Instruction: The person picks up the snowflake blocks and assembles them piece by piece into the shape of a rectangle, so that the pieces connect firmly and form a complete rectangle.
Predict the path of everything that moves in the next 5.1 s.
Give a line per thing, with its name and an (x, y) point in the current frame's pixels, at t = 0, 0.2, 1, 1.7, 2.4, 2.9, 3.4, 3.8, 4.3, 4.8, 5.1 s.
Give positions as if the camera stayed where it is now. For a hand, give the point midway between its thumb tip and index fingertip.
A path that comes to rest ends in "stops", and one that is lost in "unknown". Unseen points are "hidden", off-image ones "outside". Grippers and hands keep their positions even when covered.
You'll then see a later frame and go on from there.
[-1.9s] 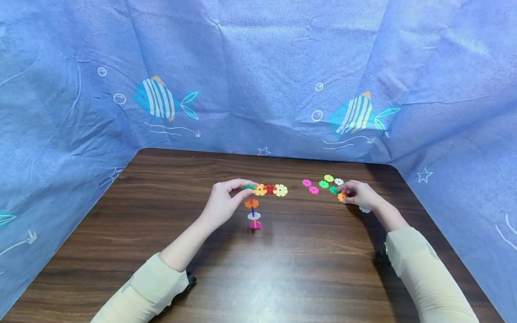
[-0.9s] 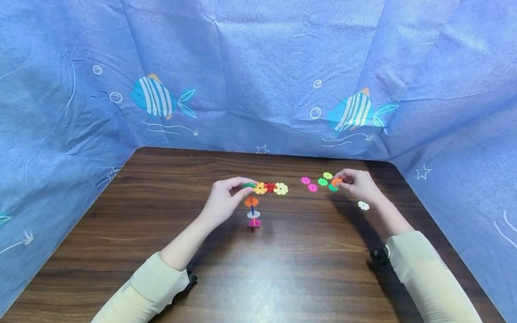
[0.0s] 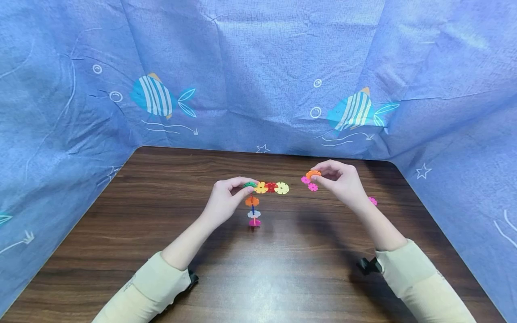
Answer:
multicolored snowflake block assembly: (253, 201) (253, 201) (253, 201) (257, 193) (254, 194) (254, 195) (256, 191) (275, 203) (291, 211) (290, 214) (287, 214)
orange snowflake block: (313, 175) (308, 179) (295, 187) (293, 188) (290, 189) (289, 190) (290, 179) (296, 176) (286, 190) (278, 195) (274, 196)
left hand: (256, 187) (256, 186) (257, 188) (271, 192) (271, 192) (271, 194) (273, 186) (275, 187) (271, 191) (268, 198) (270, 198)
right hand: (314, 176) (308, 179) (294, 188) (292, 189) (288, 192) (287, 193) (289, 182) (294, 177) (286, 189) (278, 193) (277, 195)

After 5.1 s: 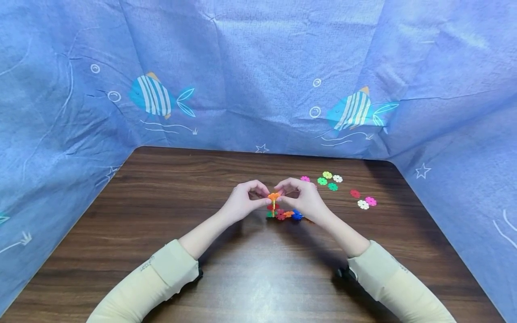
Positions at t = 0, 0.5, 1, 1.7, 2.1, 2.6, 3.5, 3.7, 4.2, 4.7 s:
multicolored snowflake block assembly: (287, 214) (282, 216) (272, 215) stops
orange snowflake block: (274, 196) (270, 198) (259, 198) (257, 198) (258, 196) (258, 191) stops
white snowflake block: (364, 205) (364, 205) (364, 205) (364, 205) (363, 205) (362, 204) (361, 204) (362, 204) (360, 203) (347, 194)
left hand: (269, 199) (266, 200) (255, 200) (255, 200) (256, 198) (256, 194) stops
right hand: (276, 195) (280, 197) (306, 195) (353, 194) (359, 199) (365, 205) (364, 206) (363, 205) (361, 205) (349, 194)

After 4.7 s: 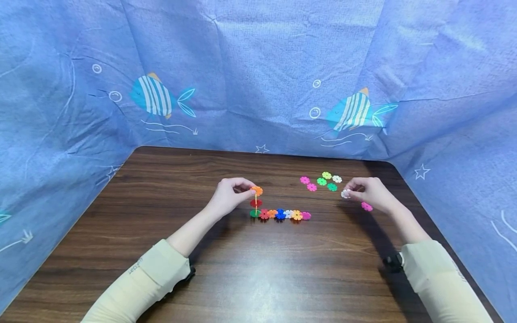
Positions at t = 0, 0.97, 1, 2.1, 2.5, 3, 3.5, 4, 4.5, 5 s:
white snowflake block: (346, 194) (307, 182) (305, 182) (270, 195) stops
right hand: (348, 194) (307, 178) (305, 179) (272, 193) (271, 193) (272, 194) (271, 194) (275, 193) (304, 189) (343, 193)

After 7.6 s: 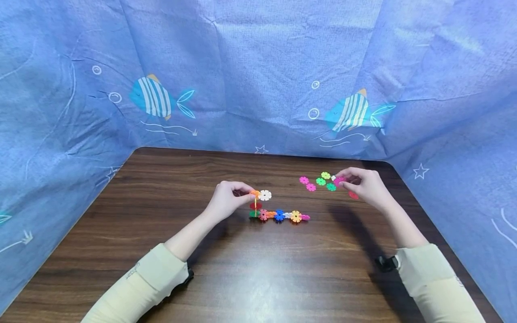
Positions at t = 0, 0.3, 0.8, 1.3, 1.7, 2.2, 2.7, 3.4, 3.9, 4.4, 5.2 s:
pink snowflake block: (339, 181) (326, 177) (298, 185) (280, 192) (275, 193) (275, 194) stops
right hand: (341, 181) (326, 177) (300, 184) (281, 192) (276, 196) (275, 197) (276, 197) (276, 197) (290, 192) (327, 181) (352, 190)

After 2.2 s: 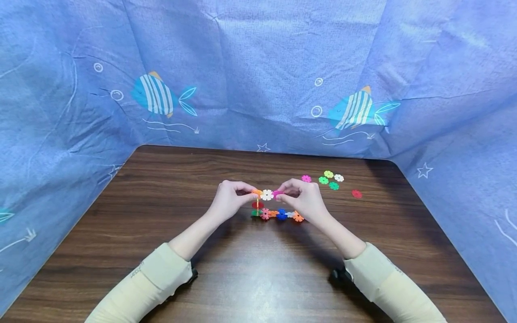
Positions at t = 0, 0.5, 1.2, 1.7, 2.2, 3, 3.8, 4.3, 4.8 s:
red snowflake block: (357, 194) (357, 194) (357, 194) (357, 194) (357, 194) (357, 194) (356, 193) (355, 195) (350, 184)
right hand: (277, 196) (278, 196) (278, 196) (292, 191) (330, 180) (356, 189) (359, 194) (359, 195) (352, 184)

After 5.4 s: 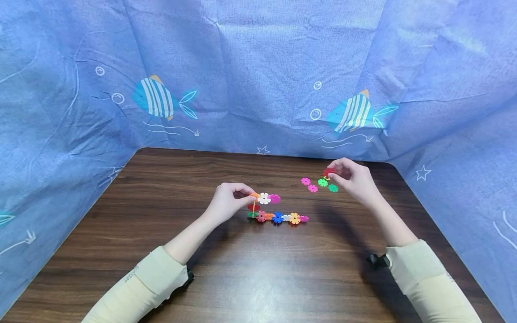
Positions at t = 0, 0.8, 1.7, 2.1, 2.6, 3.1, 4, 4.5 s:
red snowflake block: (330, 173) (301, 186) (283, 200) (281, 200) stops
left hand: (256, 198) (256, 198) (256, 200) (264, 200) (269, 202) stops
right hand: (331, 174) (301, 184) (284, 196) (283, 197) (281, 199) (281, 200) (295, 199) (313, 192)

